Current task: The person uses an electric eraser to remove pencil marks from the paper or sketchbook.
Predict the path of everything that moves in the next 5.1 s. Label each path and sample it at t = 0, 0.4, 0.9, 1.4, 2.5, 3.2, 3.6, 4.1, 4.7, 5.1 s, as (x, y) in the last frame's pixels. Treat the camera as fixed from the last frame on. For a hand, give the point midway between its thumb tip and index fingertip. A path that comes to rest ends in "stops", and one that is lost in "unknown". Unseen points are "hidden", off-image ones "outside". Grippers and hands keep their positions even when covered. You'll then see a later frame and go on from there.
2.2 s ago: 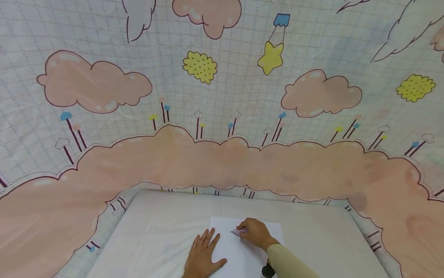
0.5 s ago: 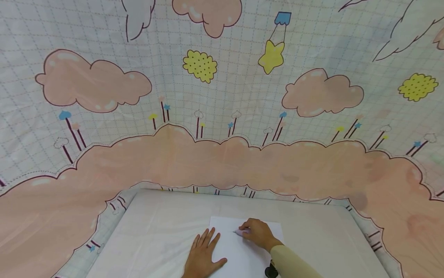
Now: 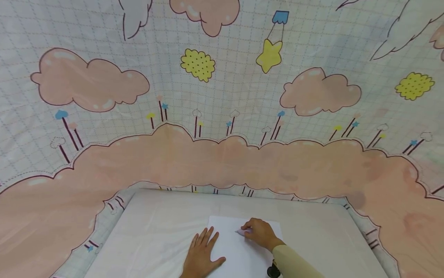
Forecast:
lilac electric eraser: (244, 232) (248, 233) (253, 234) (256, 233) (254, 233) (254, 233) (250, 232) (247, 233) stops
right hand: (239, 232) (243, 233) (247, 234) (251, 233) (249, 234) (248, 233) (244, 232) (241, 232) stops

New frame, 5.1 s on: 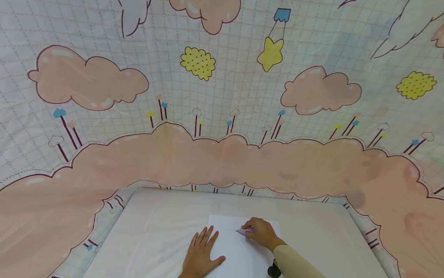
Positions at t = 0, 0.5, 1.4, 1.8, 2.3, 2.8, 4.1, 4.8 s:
lilac electric eraser: (245, 232) (242, 231) (241, 231) (240, 230) (240, 230) (241, 228) (298, 238) (298, 241)
right hand: (239, 231) (237, 231) (235, 230) (234, 230) (235, 230) (234, 228) (292, 237) (292, 239)

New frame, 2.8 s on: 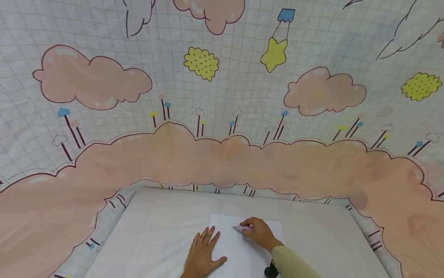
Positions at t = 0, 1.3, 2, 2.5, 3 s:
lilac electric eraser: (243, 229) (300, 239) stops
right hand: (236, 228) (294, 238) stops

